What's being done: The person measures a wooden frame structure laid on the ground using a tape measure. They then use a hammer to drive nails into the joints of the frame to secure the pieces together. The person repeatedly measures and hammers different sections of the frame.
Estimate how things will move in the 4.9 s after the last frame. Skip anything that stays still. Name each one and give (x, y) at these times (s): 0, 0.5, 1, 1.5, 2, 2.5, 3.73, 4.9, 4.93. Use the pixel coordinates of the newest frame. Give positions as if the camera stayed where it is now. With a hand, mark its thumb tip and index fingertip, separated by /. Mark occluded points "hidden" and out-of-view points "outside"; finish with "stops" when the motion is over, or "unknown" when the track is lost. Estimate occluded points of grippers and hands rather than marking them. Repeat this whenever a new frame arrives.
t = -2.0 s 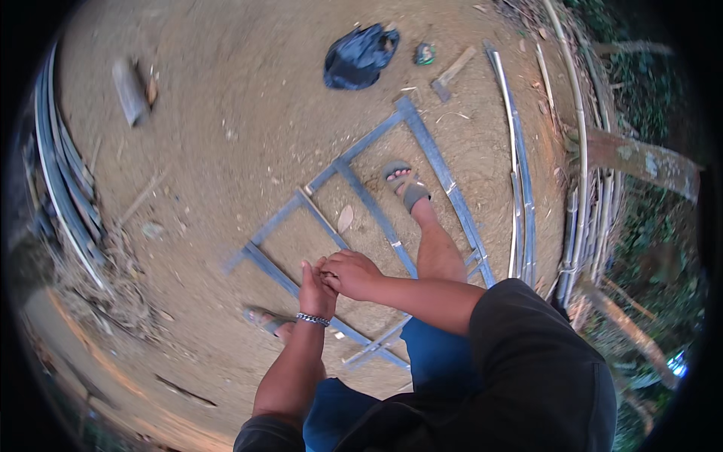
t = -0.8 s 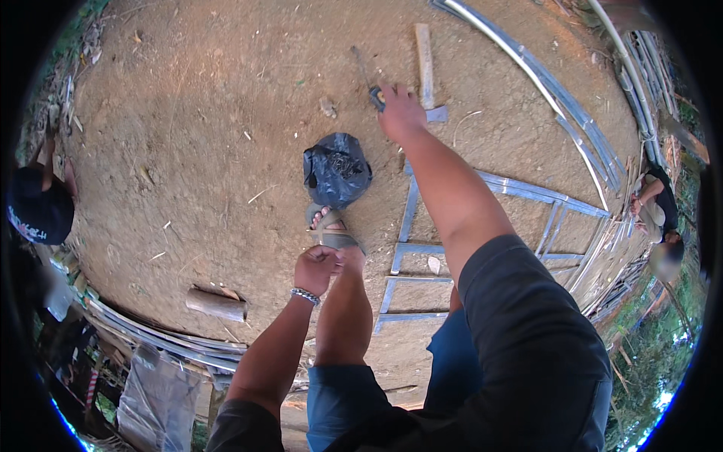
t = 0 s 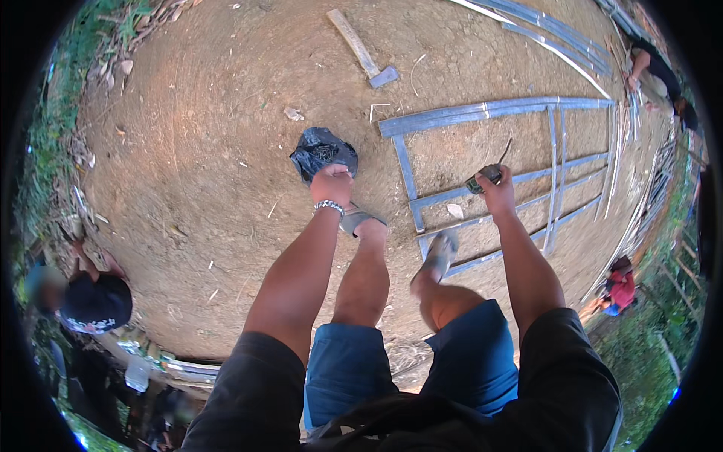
green and black tape measure: (486, 179) (438, 268) (408, 350) (400, 341) (395, 319) (394, 293) stops
long dark bamboo slat: (537, 235) (537, 235) (537, 235) (537, 235) (537, 235) (537, 235) (537, 235) (476, 270) (476, 270)
short dark bamboo crosspiece: (416, 212) (416, 212) (416, 212) (416, 212) (416, 212) (416, 212) (408, 213) (409, 227) (409, 227)
left hand: (346, 173)/(344, 172) (344, 195)/(345, 188) (408, 344)/(401, 338) (396, 328)/(390, 327) (395, 306)/(384, 304) (370, 216)/(359, 211) (377, 110)/(351, 98) (396, 190)/(402, 171) (396, 190)/(402, 171)
right hand: (478, 175)/(490, 167) (438, 267)/(446, 254) (423, 342)/(407, 345) (394, 351)/(408, 326) (390, 328)/(406, 303) (387, 296)/(401, 283) (414, 286)/(431, 285) (443, 265)/(441, 263) (442, 266)/(440, 263)

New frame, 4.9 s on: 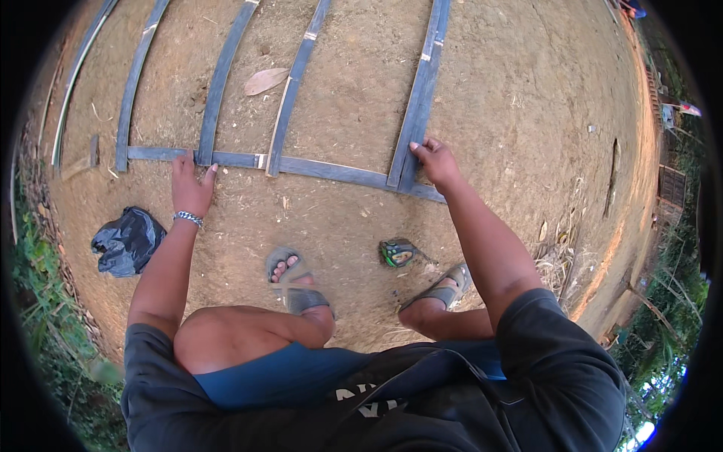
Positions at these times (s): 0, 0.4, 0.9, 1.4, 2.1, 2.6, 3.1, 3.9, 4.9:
green and black tape measure: (396, 253) (396, 253) (396, 253) (387, 255) (345, 202) (340, 205) (464, 241) (373, 162) (372, 159)
long dark bamboo slat: (420, 77) (427, 59) stops
long dark bamboo slat: (432, 77) (430, 73) (440, 57) stops
left hand: (210, 166)/(188, 149) (208, 172)/(189, 150) (235, 193)/(229, 176) (275, 204)/(284, 198) (327, 218)/(323, 207) (336, 202)/(331, 197) (195, 149)/(200, 149) (196, 152)/(187, 128) (206, 153)/(200, 129)
right hand: (411, 141)/(410, 141) (410, 145)/(414, 142) (416, 187)/(425, 174) (392, 269)/(382, 239) (334, 219)/(342, 171) (341, 220)/(334, 170) (468, 234)/(462, 212) (382, 160)/(375, 147) (378, 159)/(371, 150)

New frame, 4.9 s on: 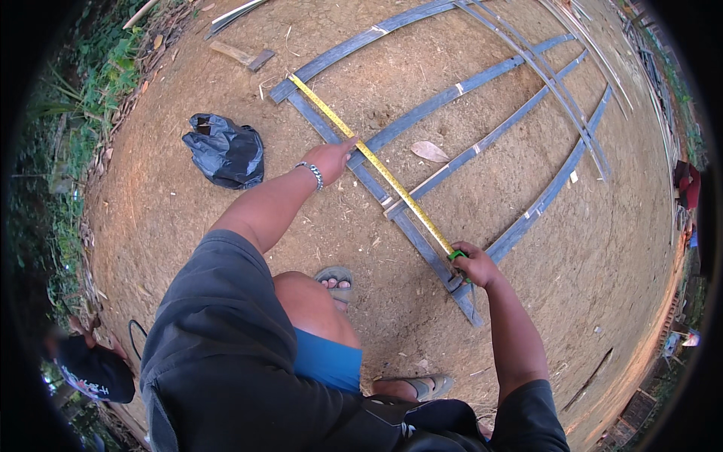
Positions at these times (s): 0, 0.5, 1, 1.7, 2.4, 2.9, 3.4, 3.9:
green and black tape measure: (459, 258) (457, 257) (477, 277) (473, 289) stops
long dark bamboo slat: (528, 215) (528, 215) (528, 215) (510, 228) (507, 225) (491, 208) stops
long dark bamboo slat: (534, 219) (534, 219) (534, 219) (534, 219) (534, 219) (534, 219) (513, 237) (500, 217)
left hand: (345, 157)/(354, 137) (346, 158)/(356, 138) (386, 193)/(395, 187) (434, 280)/(423, 269) (439, 280)/(430, 269) (429, 262)/(416, 253) (443, 297)/(433, 288) (431, 272)/(417, 266)
right hand: (454, 261)/(450, 252) (451, 263)/(449, 252) (468, 285)/(470, 266) (468, 296)/(468, 278) stops

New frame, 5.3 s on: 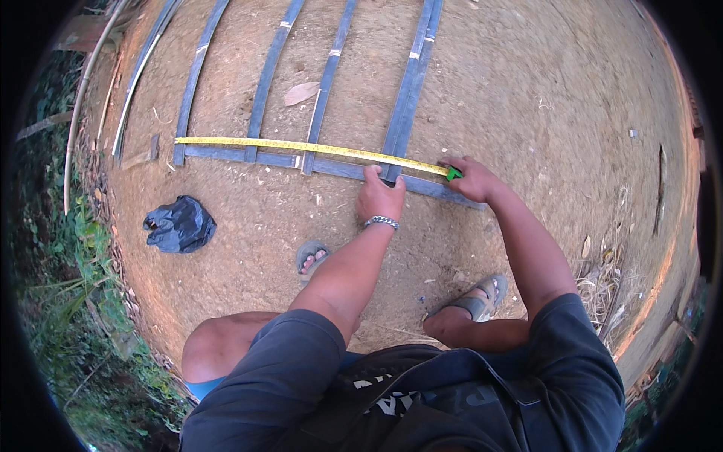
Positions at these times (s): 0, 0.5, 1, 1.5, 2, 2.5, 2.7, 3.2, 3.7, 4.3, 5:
long dark bamboo slat: (406, 84) (402, 81) (400, 85) (400, 85) (401, 84) (413, 38) (417, 30) (418, 29) (412, 28) (397, 77) (393, 82)
long dark bamboo slat: (417, 86) (414, 82) (411, 87) (411, 87) (412, 86) (425, 40) (429, 31) (428, 30) (422, 28) (408, 80) (404, 85)
left hand: (400, 180)/(376, 171) (397, 178)/(372, 171) (393, 182)/(376, 178) (393, 180)/(376, 178) (392, 180)/(376, 177) (405, 110)/(383, 105) (416, 105)/(390, 102) (410, 104)/(391, 106) (405, 107)/(388, 108) (360, 98)/(350, 105) (387, 179)/(362, 178)

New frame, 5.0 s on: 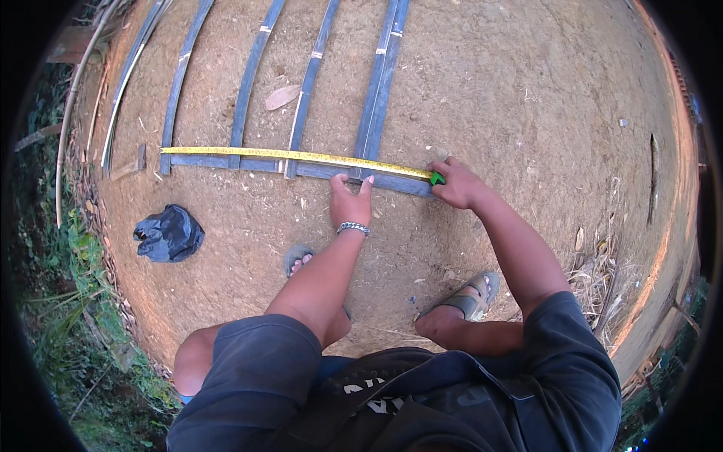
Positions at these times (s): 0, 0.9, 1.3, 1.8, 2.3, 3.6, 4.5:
long dark bamboo slat: (374, 81) (376, 67) (371, 75) (375, 81) (373, 80) (380, 73) (378, 73)
long dark bamboo slat: (385, 84) (388, 68) (382, 77) (386, 82) (384, 82) (391, 73) (390, 73)
left hand: (371, 180)/(346, 180) (374, 179)/(344, 174) (370, 183)/(354, 182) (371, 179)/(355, 184) (374, 174)/(357, 182) (376, 186)/(356, 191) (320, 156)/(321, 173)

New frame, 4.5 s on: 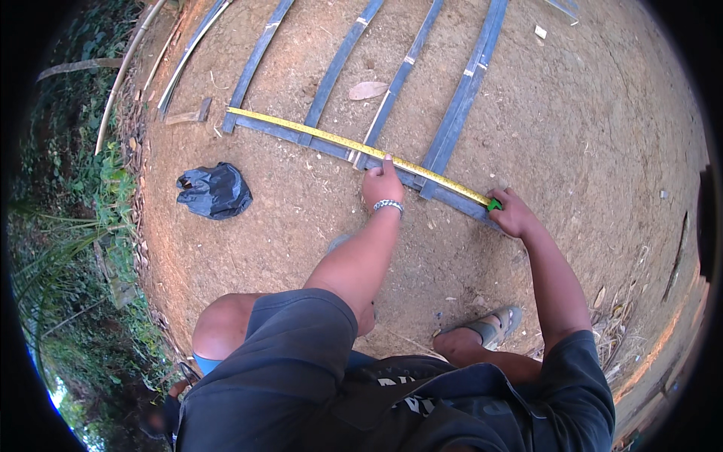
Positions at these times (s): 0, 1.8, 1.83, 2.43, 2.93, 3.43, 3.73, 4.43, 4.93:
long dark bamboo slat: (460, 93) (455, 110) stops
long dark bamboo slat: (470, 96) (458, 113) (458, 113) (458, 116) (458, 117) (458, 116) (458, 116) (469, 100) (457, 118)
left hand: (388, 156)/(383, 173) (429, 200)/(410, 192) (429, 200)/(410, 192) (431, 200)/(412, 192) (430, 203)/(414, 200) (429, 205)/(412, 199) (428, 207)/(412, 201) (433, 206)/(415, 194) (431, 208)/(412, 194)

